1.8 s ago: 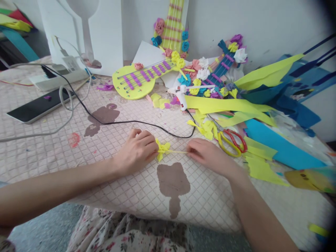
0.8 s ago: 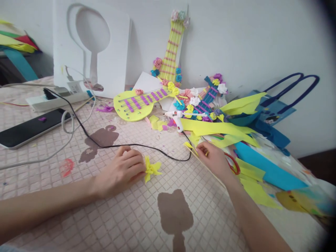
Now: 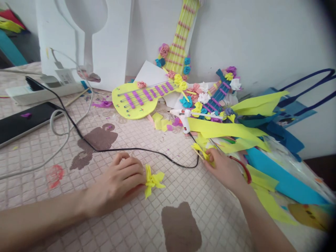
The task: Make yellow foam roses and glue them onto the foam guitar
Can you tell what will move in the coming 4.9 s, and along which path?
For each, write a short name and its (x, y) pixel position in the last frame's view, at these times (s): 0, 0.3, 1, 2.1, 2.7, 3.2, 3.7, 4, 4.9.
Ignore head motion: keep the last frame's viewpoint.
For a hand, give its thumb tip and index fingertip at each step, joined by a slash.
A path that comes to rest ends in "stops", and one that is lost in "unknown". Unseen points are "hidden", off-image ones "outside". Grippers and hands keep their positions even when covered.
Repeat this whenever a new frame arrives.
thin wooden stick: (205, 160) (207, 153) (204, 156) stops
white hot glue gun: (183, 117) (183, 117) (183, 117) (212, 161) (196, 179) (195, 181) (194, 182) (196, 183) (193, 185)
left hand: (144, 182)/(146, 184) (143, 183)/(146, 185) (143, 185)/(145, 188) (146, 183)/(146, 184) (147, 182)/(146, 182) (149, 182)/(147, 179) (150, 183)/(148, 178) (149, 184)/(151, 182) (150, 182)/(153, 183)
right hand: (206, 161)/(208, 158) (213, 153)/(214, 150) (196, 154)/(200, 160) (202, 176)/(199, 171) (191, 189)/(192, 191) (192, 191)/(191, 191) (191, 192)/(193, 192) (193, 193)/(192, 191) (190, 193)/(195, 195)

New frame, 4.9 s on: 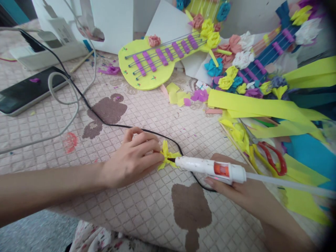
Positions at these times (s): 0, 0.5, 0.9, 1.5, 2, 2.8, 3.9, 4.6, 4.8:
yellow foam flower: (166, 155) (168, 156) (168, 156) (167, 158) (166, 158) (166, 158) (169, 159) (174, 155) (175, 156)
thin wooden stick: (232, 138) (232, 138) hidden hidden hidden (237, 143) (174, 159) (179, 160) (189, 155)
white hot glue gun: (212, 169) (220, 163) (236, 141) (212, 86) (204, 89) (208, 90) stops
left hand: (161, 159)/(164, 160) (162, 158)/(164, 158) (161, 158)/(163, 157) (161, 157)/(163, 155) (154, 149)/(159, 150) (169, 130)/(168, 130) (162, 150)/(162, 152) (168, 158)/(167, 156) (167, 157)/(164, 156)
right hand: (206, 176)/(211, 178) (211, 173)/(214, 174) (220, 150)/(220, 150) (202, 92)/(202, 94) (213, 102)/(214, 97) (243, 149)/(242, 152) (181, 168)/(182, 172) (183, 170)/(187, 175) (195, 163)/(196, 171)

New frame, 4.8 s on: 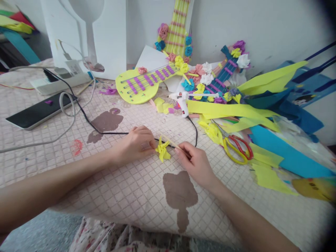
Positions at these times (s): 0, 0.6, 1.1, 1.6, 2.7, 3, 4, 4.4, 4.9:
thin wooden stick: (172, 146) (175, 144) (175, 145) (174, 146) (171, 150) (167, 153) (174, 157) stops
left hand: (157, 150)/(154, 150) (156, 153)/(154, 149) (157, 149)/(155, 150) (160, 154)/(156, 151) (156, 147)/(155, 148) (156, 146)/(156, 149) (165, 163)/(168, 164) (165, 161)/(164, 165) (164, 163)/(168, 161)
right hand: (177, 151)/(179, 158) (180, 149)/(179, 150) (178, 151)/(175, 144) (177, 152)/(178, 154) (176, 157)/(176, 160) (174, 160)/(175, 162) (171, 162)/(173, 166) stops

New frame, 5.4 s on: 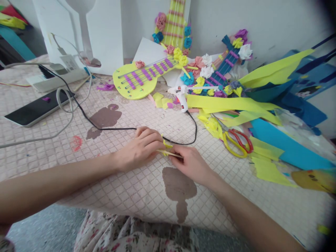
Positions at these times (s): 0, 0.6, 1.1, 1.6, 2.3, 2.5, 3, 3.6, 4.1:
yellow foam flower: (165, 148) (165, 147) (166, 147) (166, 145) (165, 145) (165, 144) (163, 145) (161, 141) (162, 141)
thin wooden stick: (170, 153) (167, 153) (169, 151) (169, 151) (169, 151) (169, 152) (165, 150) (160, 150) (162, 148)
left hand: (158, 149)/(166, 149) (162, 153)/(163, 151) (164, 152)/(165, 153) (164, 152)/(164, 153) (163, 151)/(164, 154) (163, 151)/(164, 154) (159, 149)/(161, 146) (154, 144)/(155, 144) (154, 143)/(156, 143)
right hand: (171, 156)/(173, 160) (173, 154)/(173, 155) (173, 154)/(172, 155) (173, 154)/(172, 154) (172, 154)/(171, 154) (172, 155)/(171, 155) (171, 153)/(171, 152) (169, 154)/(168, 156) (166, 152)/(170, 156)

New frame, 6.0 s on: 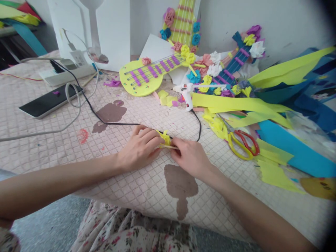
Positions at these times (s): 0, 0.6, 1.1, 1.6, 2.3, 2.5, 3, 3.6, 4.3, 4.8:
thin wooden stick: (169, 147) (166, 147) (168, 146) (168, 146) (169, 146) (169, 146) (169, 146) (164, 138) (173, 140) (172, 140)
left hand: (161, 146)/(163, 145) (158, 145)/(161, 146) (159, 146)/(162, 145) (160, 146)/(162, 145) (160, 146)/(163, 144) (160, 146)/(163, 143) (161, 144)/(162, 145) (155, 133)/(157, 132) (164, 145)/(165, 146) (164, 146)/(166, 147)
right hand: (175, 149)/(173, 150) (171, 150)/(171, 150) (172, 148)/(171, 150) (172, 148)/(172, 150) (171, 148)/(171, 150) (171, 148)/(172, 150) (171, 148)/(171, 149) (168, 145)/(171, 148) (170, 147)/(177, 152) (170, 147)/(176, 153)

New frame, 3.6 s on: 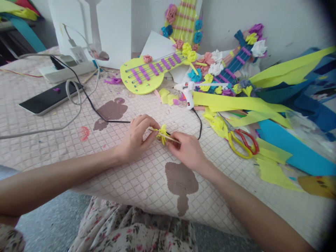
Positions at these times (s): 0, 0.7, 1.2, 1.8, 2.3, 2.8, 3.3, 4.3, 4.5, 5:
thin wooden stick: (165, 136) (174, 138) (173, 138) (173, 139) (173, 138) (172, 141) (172, 142) hidden hidden hidden
left hand: (156, 131)/(158, 130) (166, 143)/(167, 143) (165, 144)/(167, 145) (164, 143)/(166, 145) (162, 142)/(164, 145) stops
right hand: (169, 143)/(172, 146) (171, 145)/(178, 150) (171, 145)/(177, 151) (172, 146)/(177, 151) (173, 145)/(178, 150) (175, 145)/(177, 150) (170, 146)/(171, 140) (170, 145)/(169, 143) stops

